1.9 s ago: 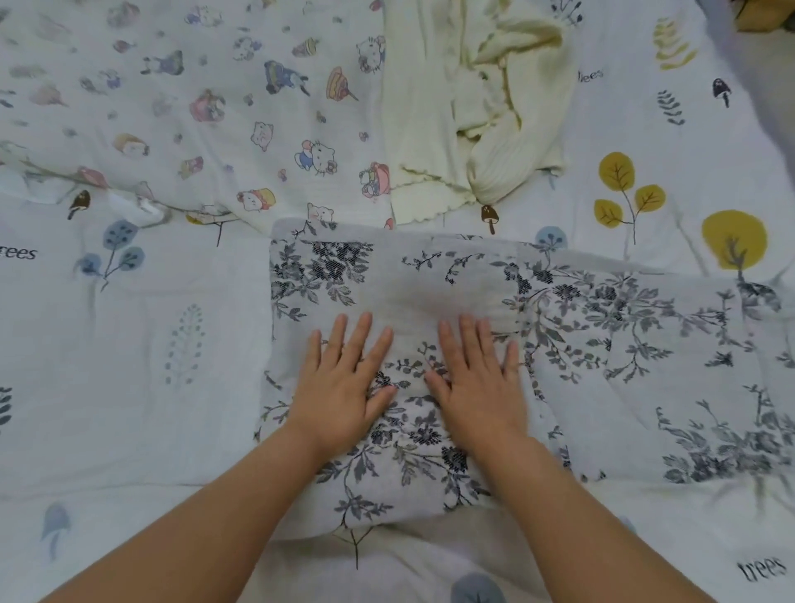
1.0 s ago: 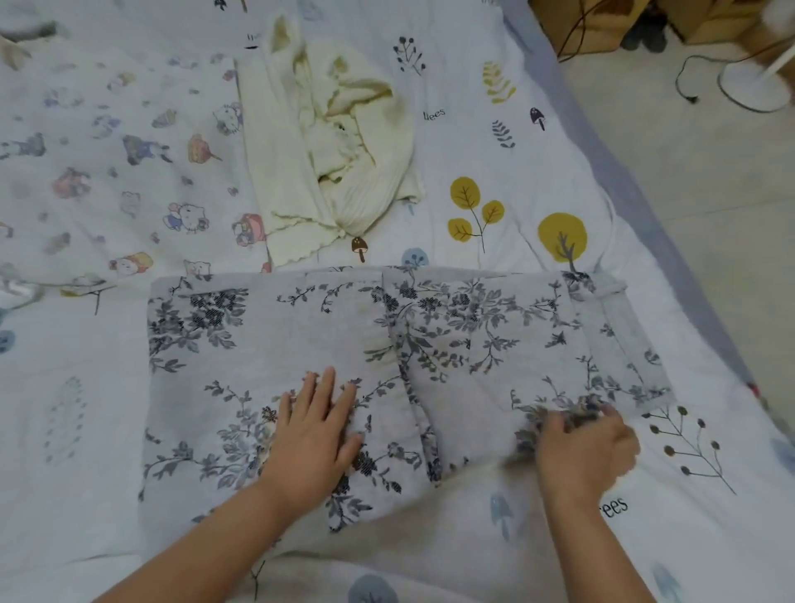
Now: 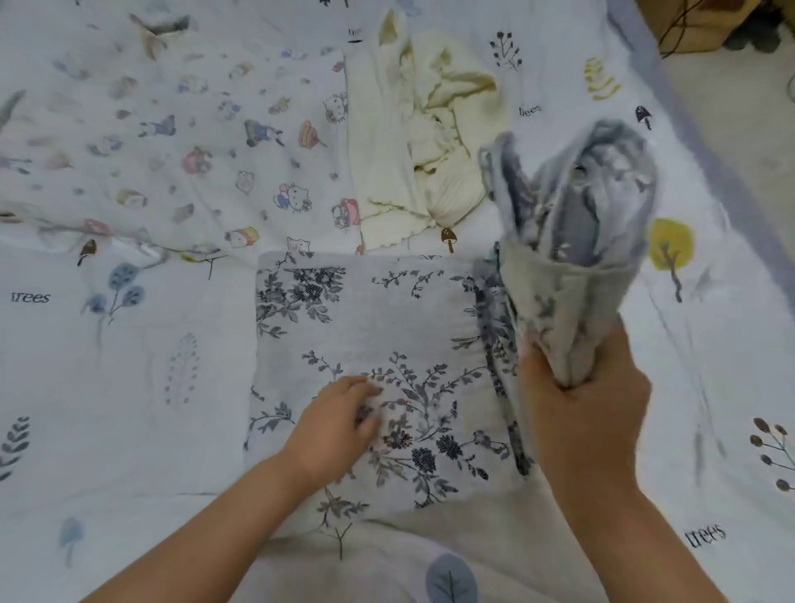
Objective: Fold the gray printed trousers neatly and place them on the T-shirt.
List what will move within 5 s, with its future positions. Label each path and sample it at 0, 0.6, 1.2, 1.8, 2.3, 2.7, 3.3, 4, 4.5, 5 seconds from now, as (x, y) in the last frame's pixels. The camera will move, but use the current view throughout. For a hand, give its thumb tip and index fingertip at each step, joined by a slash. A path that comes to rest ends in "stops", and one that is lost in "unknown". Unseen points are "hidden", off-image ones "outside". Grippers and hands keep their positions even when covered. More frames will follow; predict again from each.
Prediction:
gray floral-print trousers: (460, 348) (386, 374) (385, 384) (400, 380) (408, 384) (405, 377) (389, 379) (389, 379) (384, 383) (384, 368)
left hand: (381, 404)/(384, 380) (317, 346)/(312, 326) (415, 319)/(413, 264) (473, 258)/(456, 262) (482, 246)/(469, 248) (473, 233)/(462, 235) (476, 287)/(469, 245) (401, 387)/(383, 336) (440, 384)/(424, 329) (455, 392)/(446, 358)
right hand: (525, 338)/(541, 326) (411, 422)/(414, 374) (454, 343)/(486, 297) (501, 420)/(506, 393) (515, 436)/(518, 440) (525, 426)/(518, 422) (494, 413)/(541, 378) (454, 317)/(483, 269) (482, 261)/(478, 279) (504, 277)/(502, 283)

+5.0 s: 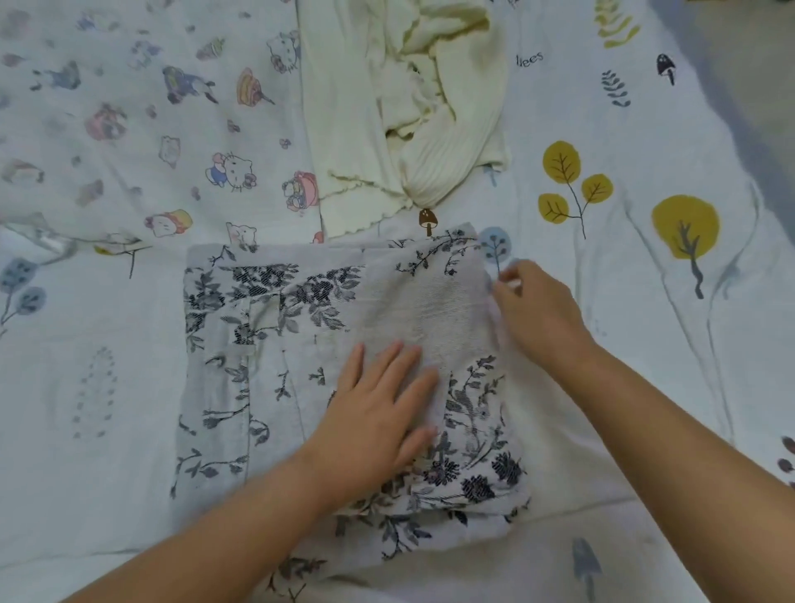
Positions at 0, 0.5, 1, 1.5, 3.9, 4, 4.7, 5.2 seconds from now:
gray floral-print trousers: (348, 392) (381, 399) (378, 407) (378, 407) (231, 389) (212, 399) (198, 419) (218, 424)
left hand: (435, 423)/(426, 374) (474, 224)/(454, 240) (475, 229)/(462, 195) (461, 297)/(445, 234) (233, 261)/(236, 255) (207, 259)/(217, 256) (294, 304)/(296, 245) (283, 251)/(279, 247)
right hand: (497, 275)/(495, 281) (515, 469)/(502, 465) (528, 442)/(531, 408) (468, 456)/(488, 399) unknown

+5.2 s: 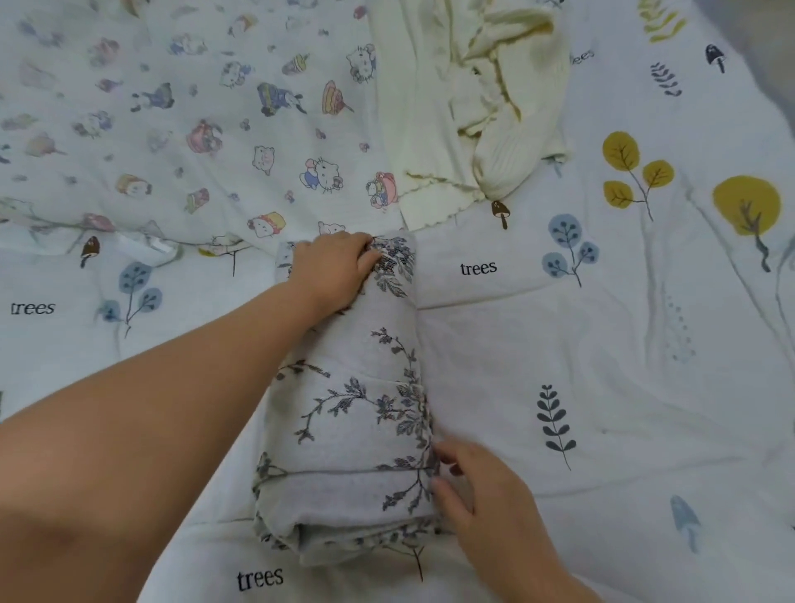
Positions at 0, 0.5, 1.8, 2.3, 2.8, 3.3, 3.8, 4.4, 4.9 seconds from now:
gray floral-print trousers: (348, 398) (355, 401) (350, 401) (340, 405) (345, 403) (355, 424) (335, 447) (342, 445) (334, 463)
left hand: (378, 244)/(367, 243) (401, 235)/(387, 241) (277, 261)/(267, 284) (365, 318)/(359, 267) (318, 270)/(290, 307) (253, 333)/(255, 350) (228, 436)/(230, 452) (255, 368)/(224, 360) (246, 409)/(193, 356)
right hand: (427, 466)/(419, 430) (442, 538)/(442, 523) (320, 540)/(319, 577) (324, 496)/(350, 419) (366, 454)/(421, 396) (390, 443)/(403, 366) (389, 427)/(392, 349) (394, 446)/(474, 402) (404, 452)/(449, 412)

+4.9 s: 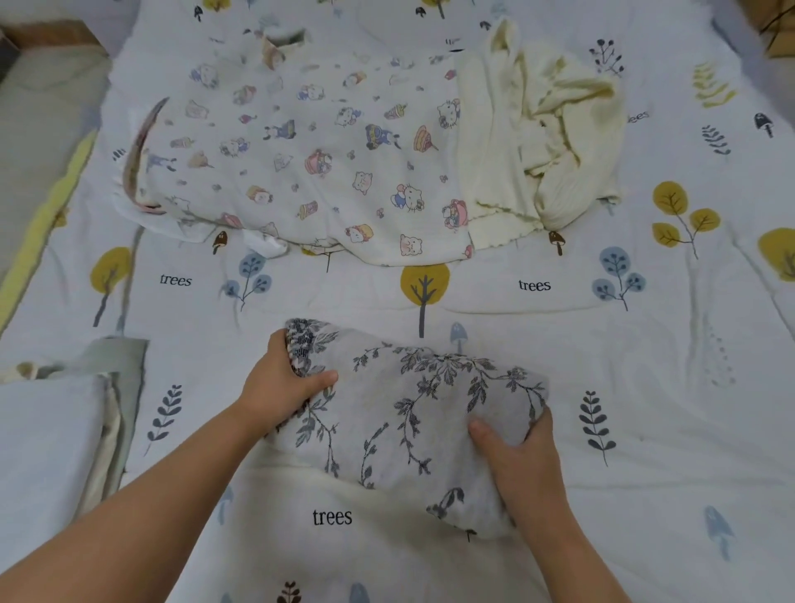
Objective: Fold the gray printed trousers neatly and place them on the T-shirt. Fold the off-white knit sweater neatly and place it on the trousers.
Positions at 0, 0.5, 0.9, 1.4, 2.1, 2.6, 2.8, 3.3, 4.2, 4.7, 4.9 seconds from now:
gray floral-print trousers: (407, 423) (388, 444) (159, 561) hidden outside outside outside outside stops
left hand: (337, 373)/(297, 328) (285, 398)/(249, 338) (32, 494)/outside outside outside outside outside outside outside outside outside
right hand: (469, 418)/(508, 391) (484, 393)/(541, 316) (388, 383)/(443, 229) outside outside outside outside outside outside outside outside

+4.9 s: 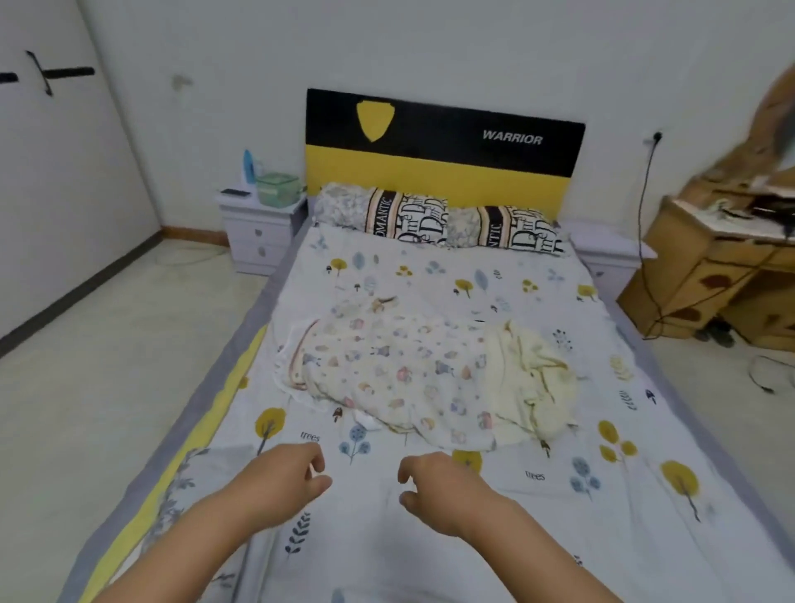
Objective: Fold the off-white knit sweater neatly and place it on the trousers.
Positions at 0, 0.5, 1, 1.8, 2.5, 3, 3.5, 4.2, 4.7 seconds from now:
off-white knit sweater with brown lacing: (530, 383) (530, 383) (530, 383) (530, 383) (543, 389) (594, 404) (667, 352) (590, 380) (563, 368)
left hand: (334, 469)/(324, 467) (496, 433)/(483, 427) (500, 434)/(488, 430) (524, 426)/(525, 399) (549, 417)/(550, 411) (632, 414)/(623, 406) (630, 377)/(602, 309) (563, 220)/(578, 224) (638, 209)/(657, 210)
right hand: (398, 483)/(395, 464) (578, 451)/(565, 440) (581, 427)/(574, 426) (542, 433)/(539, 413) unknown

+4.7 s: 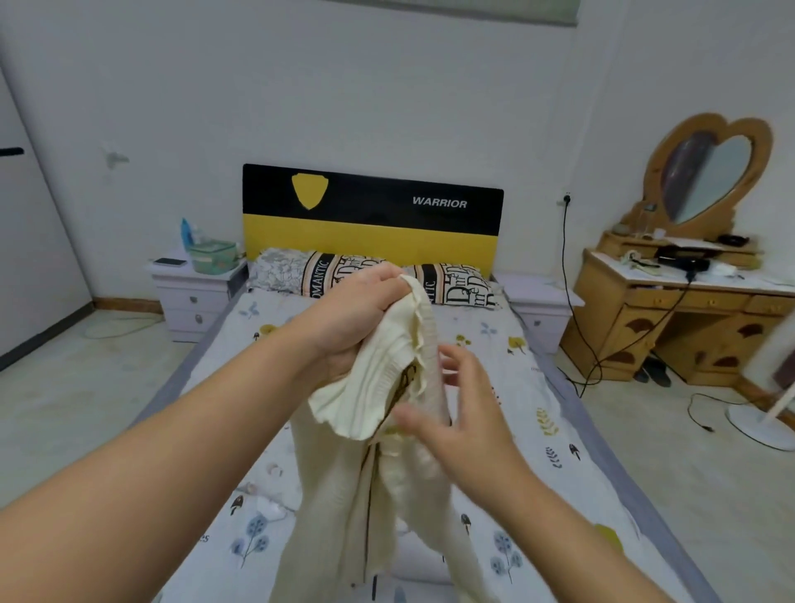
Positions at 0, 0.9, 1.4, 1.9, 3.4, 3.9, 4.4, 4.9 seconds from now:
off-white knit sweater with brown lacing: (379, 454) (416, 501) (413, 559) (432, 582) outside outside outside outside
left hand: (409, 292)/(418, 295) (326, 449)/(301, 452) (315, 493)/(308, 444) (320, 477)/(333, 487) (312, 551)/(324, 554) (335, 486)/(336, 490) (329, 555)/(305, 547) (321, 550)/(306, 517)
right hand: (389, 401)/(423, 340) (476, 358)/(478, 371) (539, 539)/(503, 448) (567, 495)/(558, 502) (521, 592)/(524, 596) (477, 497)/(485, 505) (467, 567)/(488, 563) (481, 549)/(499, 525)

